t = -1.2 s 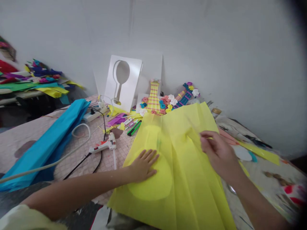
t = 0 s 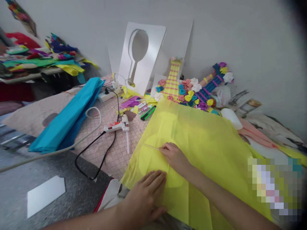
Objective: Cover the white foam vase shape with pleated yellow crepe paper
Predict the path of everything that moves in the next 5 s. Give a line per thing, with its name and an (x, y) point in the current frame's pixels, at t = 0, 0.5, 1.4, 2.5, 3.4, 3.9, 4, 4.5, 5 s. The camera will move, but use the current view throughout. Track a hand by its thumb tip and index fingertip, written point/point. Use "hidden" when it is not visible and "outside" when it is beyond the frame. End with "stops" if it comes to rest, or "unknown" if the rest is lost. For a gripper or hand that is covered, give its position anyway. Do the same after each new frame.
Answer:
thin wooden stick: (158, 149) (156, 155) (160, 147) (170, 138) (177, 137) (183, 149) (185, 148) (196, 149) (198, 155)
left hand: (167, 214)/(169, 180) (168, 216)/(168, 180) (170, 219)/(168, 180) (168, 217)/(167, 181) (171, 163)/(171, 150) (174, 132)/(175, 139) (178, 132)/(178, 139) (195, 140)/(194, 148) (186, 133)/(186, 142)
right hand: (164, 151)/(158, 152) (163, 157)/(157, 158) (165, 149)/(159, 150) (175, 142)/(168, 142) (183, 142)/(174, 141) (191, 160)/(183, 160) (192, 156)/(187, 161) (202, 156)/(201, 168) (238, 171)/(239, 185)

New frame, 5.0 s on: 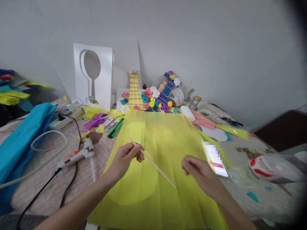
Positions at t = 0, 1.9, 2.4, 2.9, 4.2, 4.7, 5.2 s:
yellow crepe paper sheet: (156, 161) (161, 163) (162, 161) (148, 138) (133, 137) (139, 146) (141, 150)
white foam vase shape: (134, 167) (133, 167) (136, 164) (135, 142) (137, 153) (148, 165) (148, 170)
thin wooden stick: (153, 162) hidden hidden hidden hidden (200, 150) (192, 161)
left hand: (140, 145)/(142, 153) (132, 128)/(133, 131) (136, 127)/(137, 125) (122, 111)/(122, 107) (102, 135)/(94, 132) (112, 167)/(109, 160) (106, 176)/(106, 166)

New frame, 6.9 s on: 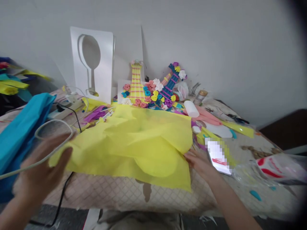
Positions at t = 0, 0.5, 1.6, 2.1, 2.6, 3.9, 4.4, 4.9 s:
yellow crepe paper sheet: (137, 142) (136, 143) (144, 160) (154, 153) (153, 153) (153, 141) (145, 142) (148, 137)
white foam vase shape: (146, 157) (143, 159) (163, 170) (171, 167) (176, 166) (172, 154) (168, 155) (162, 154)
left hand: (71, 147)/(73, 138) (131, 189)/(142, 178) (121, 118)/(122, 117) unknown
right hand: (183, 154)/(182, 147) (181, 157)/(178, 145) (205, 177)/(200, 167) (203, 174)/(194, 165) (208, 174)/(196, 166) (195, 151)/(193, 146) (191, 147)/(192, 141) (163, 155)/(165, 142)

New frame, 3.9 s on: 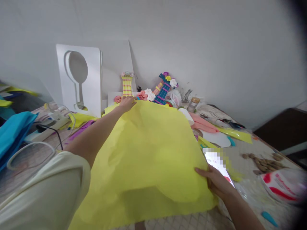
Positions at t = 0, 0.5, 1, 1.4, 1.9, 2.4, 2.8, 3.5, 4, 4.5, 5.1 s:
yellow crepe paper sheet: (146, 160) (137, 164) (139, 157) (139, 155) (140, 156) (141, 154) stops
white foam vase shape: (168, 176) (163, 179) (157, 176) (156, 175) (156, 169) (156, 167) (157, 169) (158, 166) (157, 166) (158, 166) (157, 169)
left hand: (136, 102)/(137, 100) (151, 161)/(156, 152) (147, 193)/(152, 171) (143, 183)/(148, 167) (151, 172)/(155, 161) (151, 175)/(156, 160) (152, 179)/(157, 159) unknown
right hand: (194, 169)/(191, 162) (189, 166)/(189, 156) (159, 176)/(161, 159) (164, 176)/(166, 158) (169, 174)/(163, 164) (161, 178)/(159, 160) (167, 159)/(164, 150) (170, 171)/(169, 156) (163, 172)/(163, 156) (177, 164)/(175, 152) (142, 165)/(141, 150)

